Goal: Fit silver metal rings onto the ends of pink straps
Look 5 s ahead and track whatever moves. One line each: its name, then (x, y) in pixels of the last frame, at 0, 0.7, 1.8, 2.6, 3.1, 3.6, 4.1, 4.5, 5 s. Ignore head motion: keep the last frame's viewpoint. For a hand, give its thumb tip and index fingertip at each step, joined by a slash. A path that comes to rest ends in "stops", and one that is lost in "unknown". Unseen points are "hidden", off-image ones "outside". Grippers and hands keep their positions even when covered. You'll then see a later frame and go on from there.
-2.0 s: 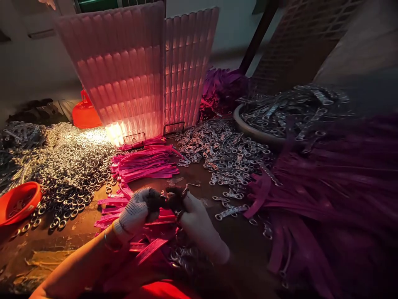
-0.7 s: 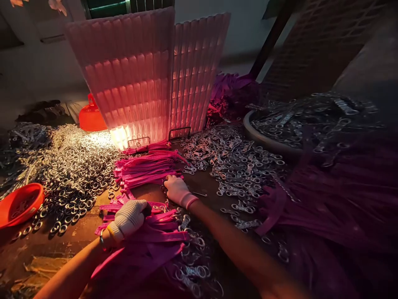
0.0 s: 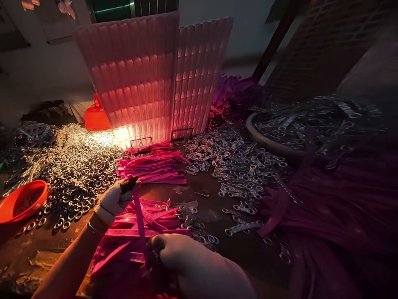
pink strap: (139, 218) (155, 239) hidden hidden hidden hidden hidden hidden hidden
left hand: (133, 182)/(137, 180) (167, 215)/(161, 226) (146, 200)/(150, 201) (165, 203)/(168, 189) (170, 221)/(169, 223) (178, 215)/(172, 221) unknown
right hand: (161, 265)/(156, 261) (181, 220)/(174, 219) unknown

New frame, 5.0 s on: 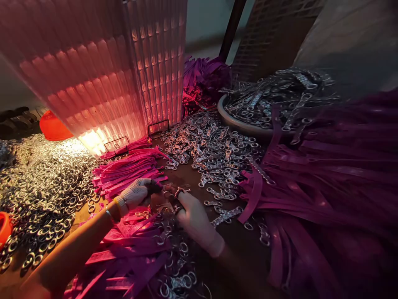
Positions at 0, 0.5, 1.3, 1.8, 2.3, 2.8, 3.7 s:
pink strap: hidden hidden (117, 207) (110, 219) (135, 214) hidden hidden
handful of silver metal rings: hidden hidden hidden hidden hidden (116, 229) (131, 239)
left hand: (160, 188)/(161, 192) (147, 217)/(141, 228) (135, 227)/(138, 230) (135, 228)/(139, 237) (110, 217)/(114, 214) (122, 220)/(128, 211) (139, 228)/(139, 237)
right hand: (178, 205)/(165, 197) (161, 219)/(158, 221) (155, 221)/(149, 220) (152, 232)/(150, 230) (182, 208)/(180, 206) (211, 187)/(207, 187) (149, 226)/(140, 209)

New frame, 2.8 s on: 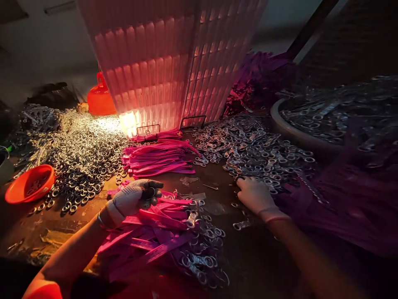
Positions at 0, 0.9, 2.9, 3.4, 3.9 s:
pink strap: hidden hidden (149, 184) (145, 187) (165, 192)
handful of silver metal rings: (149, 198) (166, 208) hidden hidden hidden
left hand: (158, 191)/(161, 186) (176, 201)/(173, 209) unknown
right hand: (244, 188)/(237, 187) (185, 202)/(176, 186) (189, 208)/(183, 208) (186, 217)/(180, 212) (198, 206)/(195, 202)

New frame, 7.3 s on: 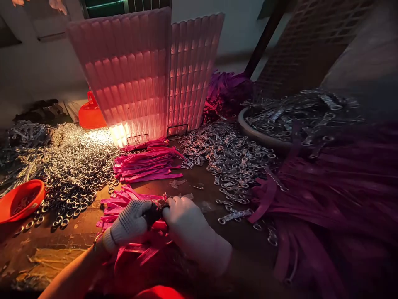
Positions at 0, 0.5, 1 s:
pink strap: (155, 226) (159, 231) (154, 242)
left hand: (159, 210)/(154, 221) (165, 225)/(167, 225) (157, 221)/(162, 227)
right hand: (171, 211)/(170, 218) (181, 222)/(175, 221) (181, 222)/(174, 220)

